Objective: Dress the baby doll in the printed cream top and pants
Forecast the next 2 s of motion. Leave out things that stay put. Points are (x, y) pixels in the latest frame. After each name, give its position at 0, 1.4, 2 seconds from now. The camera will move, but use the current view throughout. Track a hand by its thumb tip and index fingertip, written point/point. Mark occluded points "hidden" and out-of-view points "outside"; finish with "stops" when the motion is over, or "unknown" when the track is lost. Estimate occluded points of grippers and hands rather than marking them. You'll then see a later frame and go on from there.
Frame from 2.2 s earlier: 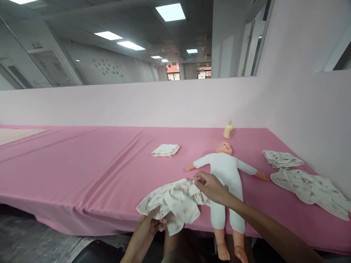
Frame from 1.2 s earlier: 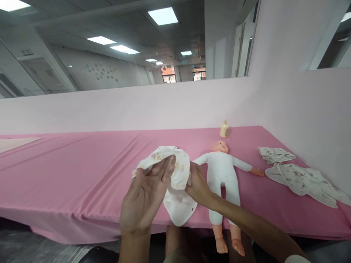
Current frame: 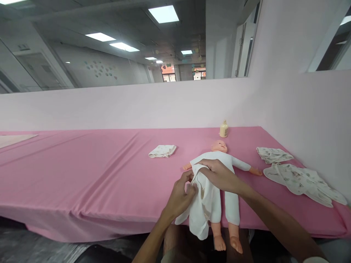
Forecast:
printed cream baby top: (201, 199) (191, 191) (172, 206)
left hand: (194, 183)/(196, 174) (149, 171)/(156, 165) (141, 169)/(141, 172)
right hand: (201, 169)/(198, 177) (229, 167)/(238, 175) (201, 162)/(205, 166)

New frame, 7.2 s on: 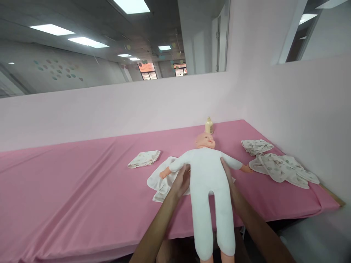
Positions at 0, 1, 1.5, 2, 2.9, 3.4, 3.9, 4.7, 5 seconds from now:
printed cream baby top: (167, 180) (167, 180) (167, 180) (168, 185) (163, 182) (177, 181) (176, 168) (185, 164) (220, 177)
baby doll with white body: (209, 181) (202, 179) (202, 180) (204, 178) (205, 178) (205, 178) (203, 179) (200, 180) (198, 180)
left hand: (187, 163)/(196, 161) (191, 161)/(199, 166) (167, 169)/(168, 172) (167, 164)/(161, 165) (171, 151)/(169, 153) (181, 158)/(179, 160) (178, 183)/(183, 173) (220, 168)/(225, 158) (217, 166)/(220, 158)

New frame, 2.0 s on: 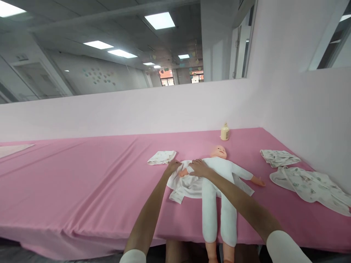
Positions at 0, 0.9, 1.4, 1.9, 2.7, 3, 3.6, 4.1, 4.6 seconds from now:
printed cream baby top: (189, 183) (188, 179) (195, 181) (193, 169) (201, 166) (237, 184) (249, 171) (249, 171) hidden
baby doll with white body: (219, 183) (220, 183) (220, 183) (218, 183) (215, 184) (212, 184) (213, 194) (220, 197) (226, 197)
left hand: (184, 164)/(178, 164) (191, 151)/(189, 153) (199, 159)/(197, 161) (194, 184)/(199, 175) (237, 175)/(243, 165) (233, 172)/(237, 165) (238, 183)/(242, 173) (246, 183)/(244, 172) unknown
right hand: (190, 174)/(189, 168) (190, 166)/(191, 164) (196, 160)/(194, 159) unknown

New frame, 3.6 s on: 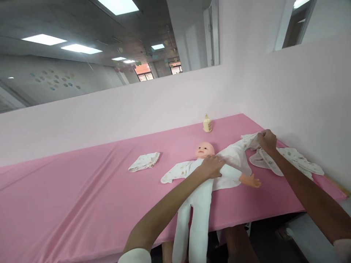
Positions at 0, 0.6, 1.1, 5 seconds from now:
baby doll with white body: (199, 188) (207, 190) (210, 189) (206, 187)
left hand: (220, 174)/(224, 163) (228, 172)/(226, 161) unknown
right hand: (261, 135)/(259, 135) (244, 147)/(245, 146) (210, 161)/(210, 160) unknown

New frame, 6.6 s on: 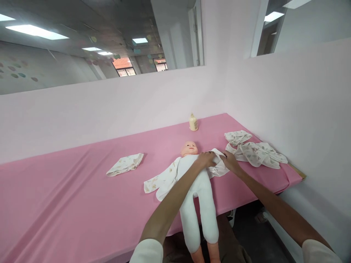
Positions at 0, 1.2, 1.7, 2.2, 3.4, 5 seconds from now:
printed cream baby top: (217, 165) (205, 169) (205, 171) (195, 177) hidden (187, 155)
baby doll with white body: (195, 185) (197, 184) (197, 184) (197, 184) hidden (186, 164)
left hand: (215, 163)/(215, 157) (182, 187)/(180, 189) (181, 162)/(178, 164) (192, 160)/(192, 161) unknown
right hand: (220, 155)/(219, 157) (207, 183)/(211, 188) (201, 157)/(206, 159) (190, 157)/(190, 160) unknown

